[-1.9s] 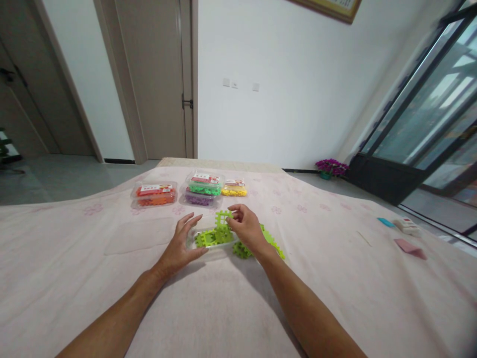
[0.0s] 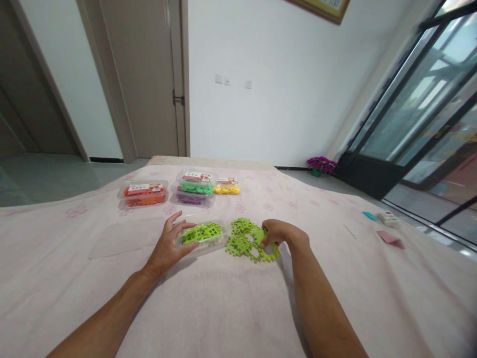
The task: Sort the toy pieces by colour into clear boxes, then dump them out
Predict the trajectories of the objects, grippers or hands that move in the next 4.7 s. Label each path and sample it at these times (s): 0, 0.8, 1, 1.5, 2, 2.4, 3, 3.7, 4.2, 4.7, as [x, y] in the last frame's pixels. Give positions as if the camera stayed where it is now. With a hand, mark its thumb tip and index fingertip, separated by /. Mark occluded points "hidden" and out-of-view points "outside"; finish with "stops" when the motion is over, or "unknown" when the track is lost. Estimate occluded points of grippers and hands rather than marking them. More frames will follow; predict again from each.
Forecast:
lime toy piece: [268, 250] [215, 218] hidden hidden hidden hidden hidden hidden hidden hidden
lime toy piece: hidden hidden hidden hidden [238, 248] [235, 242] [242, 223] [215, 228] hidden hidden
lime square frame piece: hidden hidden hidden [251, 257] [251, 257] [251, 257] [251, 257] [251, 257] [250, 257] [244, 239]
left hand: [196, 241]/[194, 227] [200, 247]/[193, 214] [200, 247]/[193, 213] [199, 247]/[199, 230] [194, 237]/[191, 224] [195, 237]/[192, 224] [196, 240]/[194, 224] [198, 244]/[198, 224] [194, 235]/[188, 217] [194, 236]/[189, 219]
right hand: [264, 248]/[262, 237] [214, 217]/[216, 209] [212, 222]/[210, 214] [228, 221]/[223, 218] [245, 254]/[249, 245] [241, 251]/[239, 236] [242, 219]/[243, 217] [216, 230]/[215, 231] [253, 255]/[246, 245] [249, 238]/[241, 232]

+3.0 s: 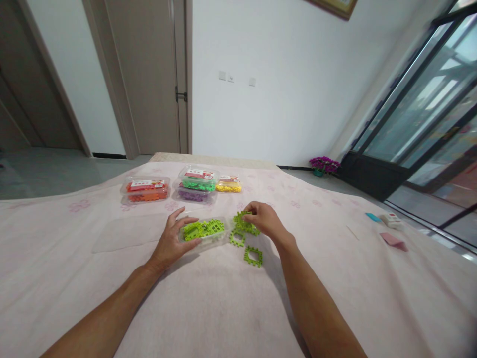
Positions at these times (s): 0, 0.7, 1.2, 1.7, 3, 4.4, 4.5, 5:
lime toy piece: [244, 222] [217, 226] hidden hidden hidden hidden hidden hidden
lime square frame piece: [253, 257] [253, 257] [253, 256] [246, 237] [219, 224] hidden hidden hidden
lime toy piece: hidden hidden [237, 238] [237, 238] hidden [241, 218] [242, 217] [223, 211]
left hand: [198, 237]/[196, 221] [200, 241]/[200, 221] [196, 232]/[191, 214] [196, 233]/[192, 216] [207, 242]/[197, 210] [200, 238]/[199, 225] stops
right hand: [245, 217]/[246, 215] [218, 227]/[218, 228] [254, 253]/[248, 243] [251, 236]/[243, 230] [218, 224]/[217, 217] [242, 220]/[243, 213] [244, 217]/[245, 209] [228, 210]/[228, 204]

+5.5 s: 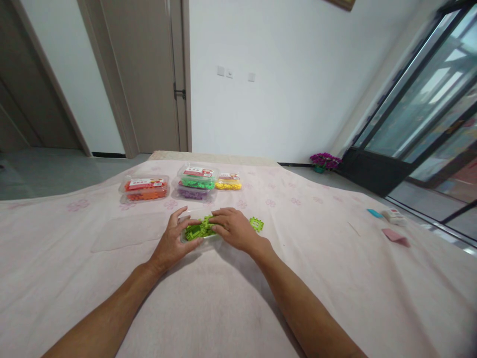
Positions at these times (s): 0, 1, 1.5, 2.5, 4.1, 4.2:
clear plastic lid: [128, 231] [128, 231] [128, 231] [128, 231] [146, 231] [153, 230]
lime toy piece: [256, 225] [253, 223] [231, 213] [219, 220] hidden hidden
left hand: [200, 238]/[199, 224] [200, 237]/[198, 223] [201, 237]/[192, 207] [207, 244]/[215, 232] [144, 223]/[130, 228] [142, 221]/[130, 226]
right hand: [215, 225]/[209, 221] [252, 232]/[254, 219] [229, 220]/[229, 203] [229, 223]/[223, 219] [231, 219]/[222, 211] [230, 218]/[222, 211]

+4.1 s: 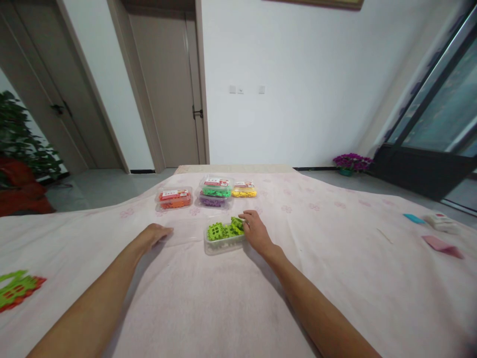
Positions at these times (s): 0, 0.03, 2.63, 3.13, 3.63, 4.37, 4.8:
clear plastic lid: [177, 233] [183, 232] [226, 226] stops
left hand: [175, 227]/[164, 231] [174, 225]/[164, 229] [210, 218]/[209, 219] [211, 217]/[210, 219] unknown

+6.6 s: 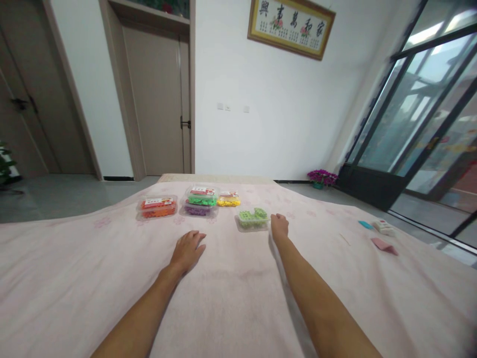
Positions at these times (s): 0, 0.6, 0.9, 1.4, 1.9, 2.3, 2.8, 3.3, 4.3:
box of green pieces: [202, 197] [202, 195] [201, 197] [201, 223] [207, 230] [220, 223] [223, 219] [234, 218] [235, 217]
left hand: [203, 245]/[205, 236] [195, 249]/[201, 244] [194, 247]/[201, 244] [178, 229]/[174, 219] [191, 230]/[187, 221] [205, 225]/[199, 218] unknown
right hand: [271, 214]/[272, 212] [216, 192]/[217, 198] [215, 195]/[216, 198] [219, 217]/[219, 217] [230, 234]/[231, 228] [234, 239]/[233, 223] [237, 235]/[238, 220] [251, 228]/[257, 221] [249, 230]/[252, 221]

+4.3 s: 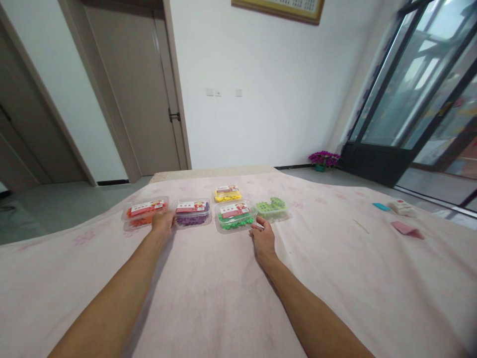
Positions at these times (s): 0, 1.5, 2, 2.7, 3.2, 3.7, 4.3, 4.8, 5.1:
box of purple pieces: [193, 213] [196, 225] stops
box of red-orange pieces: [146, 212] [181, 206] [195, 202] [195, 201] [195, 201] [195, 201] [193, 200] [201, 200] [201, 200]
left hand: [179, 210]/[175, 214] [170, 210]/[169, 209] [184, 208]/[187, 206] [165, 230]/[167, 225] [166, 231]/[171, 228] [165, 231]/[171, 229] [166, 231]/[172, 229] [166, 231]/[172, 230] [171, 235]/[176, 233]
right hand: [254, 230]/[256, 218] [252, 229]/[253, 219] [251, 229]/[251, 220] [256, 196]/[253, 190] [243, 190]/[245, 192] unknown

